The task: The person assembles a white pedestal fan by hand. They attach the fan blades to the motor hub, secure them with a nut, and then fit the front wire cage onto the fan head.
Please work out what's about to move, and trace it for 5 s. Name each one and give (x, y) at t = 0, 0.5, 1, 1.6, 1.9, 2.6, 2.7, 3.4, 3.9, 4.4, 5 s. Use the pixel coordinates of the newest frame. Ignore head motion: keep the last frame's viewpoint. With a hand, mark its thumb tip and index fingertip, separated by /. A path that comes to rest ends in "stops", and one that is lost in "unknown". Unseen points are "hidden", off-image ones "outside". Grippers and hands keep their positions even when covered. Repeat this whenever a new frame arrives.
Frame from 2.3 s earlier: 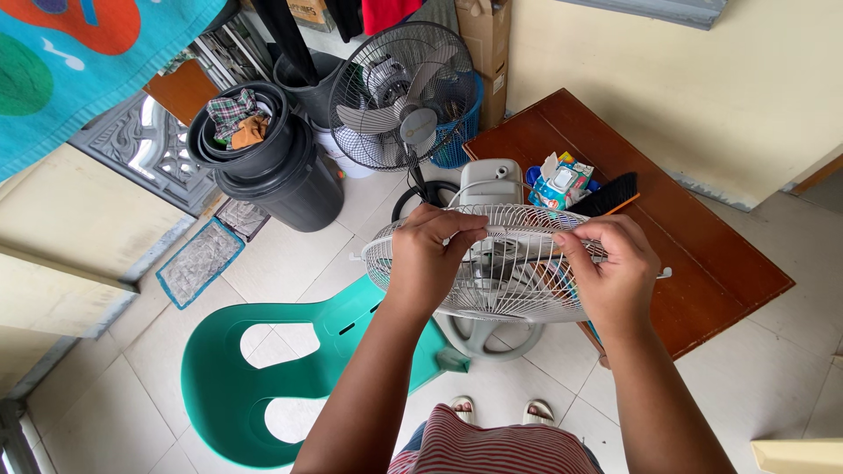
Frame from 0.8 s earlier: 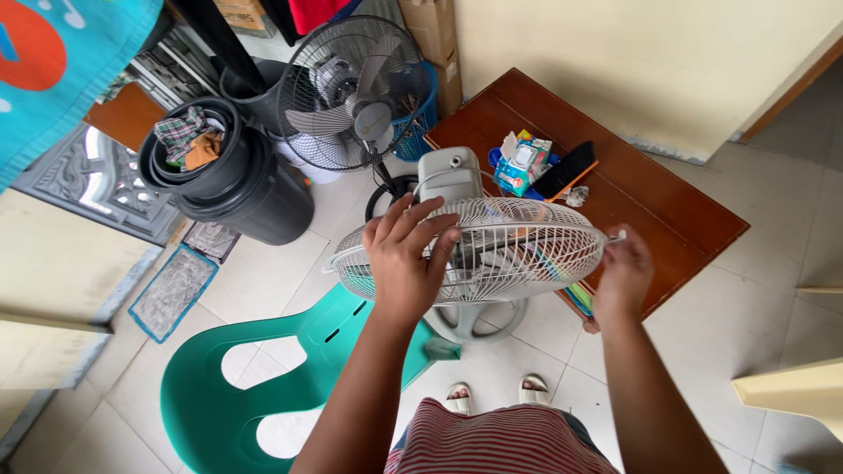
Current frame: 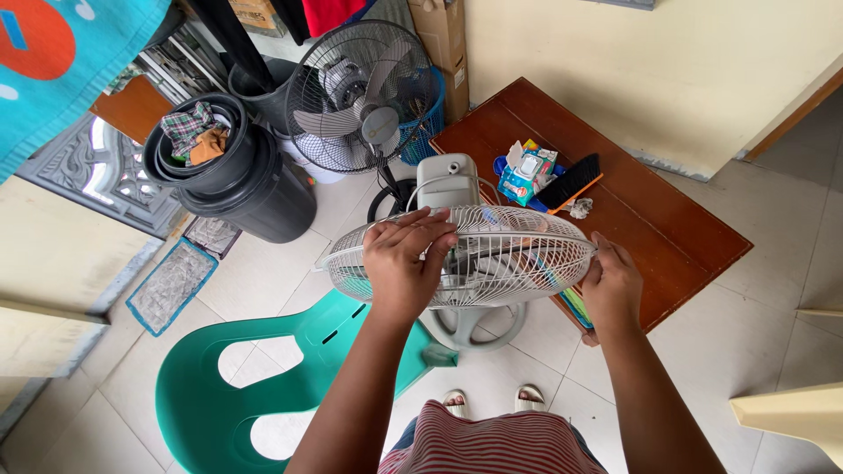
white pedestal fan with wire cage: (461, 255) (489, 250) (480, 249) (478, 250) (483, 261) (482, 252) (482, 252) (490, 253) (493, 248) (481, 244) (491, 233)
left hand: (455, 229)/(450, 227) (321, 260)/(340, 246) (334, 254)/(350, 253) (337, 264)/(361, 249) (315, 265)/(324, 248) (509, 281)/(486, 219) (508, 279)/(485, 219) (512, 295)/(490, 220) (374, 303)/(389, 300) (384, 275)/(400, 271) (396, 265)/(421, 259)
right hand: (599, 257)/(594, 233) (607, 258)/(591, 245) (605, 252)/(579, 234) (580, 253)/(554, 235) (565, 265)/(535, 249) (563, 252)/(539, 238) (562, 251)/(540, 233) (562, 256)/(543, 245) (453, 330)/(463, 302) (430, 312)/(420, 295) (402, 290)/(379, 227)

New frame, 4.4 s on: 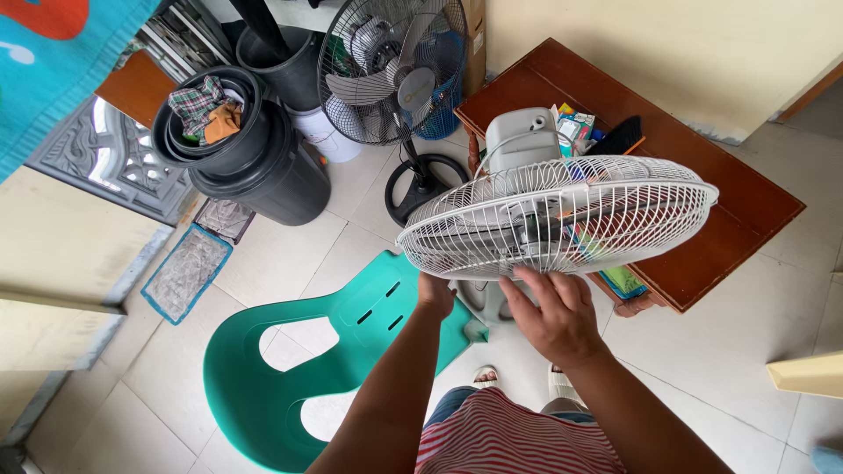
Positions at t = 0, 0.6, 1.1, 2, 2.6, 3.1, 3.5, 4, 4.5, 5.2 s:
white pedestal fan with wire cage: (545, 220) (569, 207) (619, 186) (656, 162) (671, 152) (649, 187) (552, 215) (530, 223) stops
left hand: (429, 258)/(443, 252) (450, 246)/(473, 238) (485, 235)/(507, 223) (545, 235)/(554, 240) (566, 235)/(573, 236) (540, 231)/(551, 232) (459, 254)/(475, 258) (435, 252)/(451, 242) (428, 251)/(452, 234) (439, 251)/(449, 237)
right hand: (514, 294)/(506, 276) (488, 272)/(472, 205) (535, 257)/(510, 191) (552, 234)/(547, 225) (569, 226)/(570, 225) (609, 225)/(686, 171) (512, 249)/(541, 191) (554, 247)/(615, 164) (552, 252)/(609, 171) (557, 251)/(620, 168)

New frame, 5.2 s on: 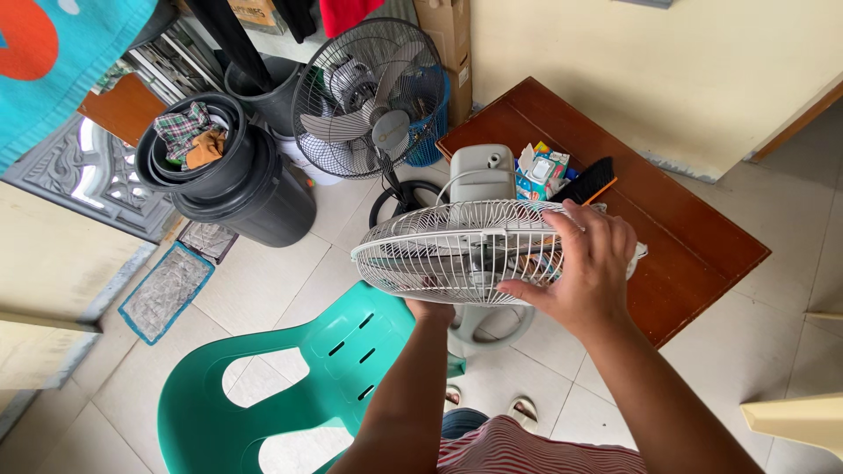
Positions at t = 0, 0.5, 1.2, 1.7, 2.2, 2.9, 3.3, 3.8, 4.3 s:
left hand: (408, 272)/(420, 258) (518, 341)/(524, 322) (474, 278)/(425, 220) stops
right hand: (496, 283)/(552, 207) (497, 282)/(551, 206) (472, 285)/(520, 216) stops

